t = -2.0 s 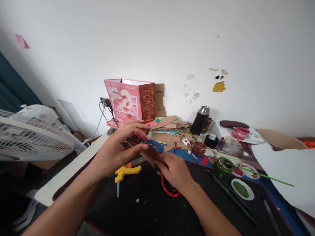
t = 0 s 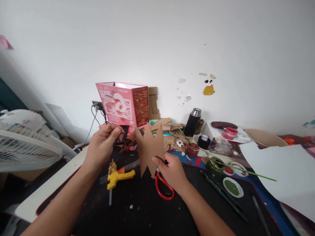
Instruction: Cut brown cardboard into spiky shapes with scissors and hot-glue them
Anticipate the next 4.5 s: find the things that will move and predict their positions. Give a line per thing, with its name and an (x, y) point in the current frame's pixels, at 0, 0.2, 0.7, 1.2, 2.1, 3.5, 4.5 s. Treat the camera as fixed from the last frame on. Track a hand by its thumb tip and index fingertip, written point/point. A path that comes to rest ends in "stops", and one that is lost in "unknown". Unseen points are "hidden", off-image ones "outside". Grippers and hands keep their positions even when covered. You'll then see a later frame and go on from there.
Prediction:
spiky brown cardboard cutout: (150, 149) (152, 149) (151, 150) (148, 152) (144, 140) (144, 145) (138, 140)
left hand: (124, 126)/(121, 135) (131, 132)/(127, 133) (124, 130)/(115, 147) (110, 134)/(102, 130) (132, 141)/(139, 140) (136, 144)/(140, 143) (129, 143)/(139, 140)
right hand: (152, 156)/(158, 165) (153, 155)/(159, 164) (154, 156)/(160, 165) (151, 159)/(159, 168) (159, 150)/(157, 151) (158, 155)/(154, 154) (164, 144)/(159, 154)

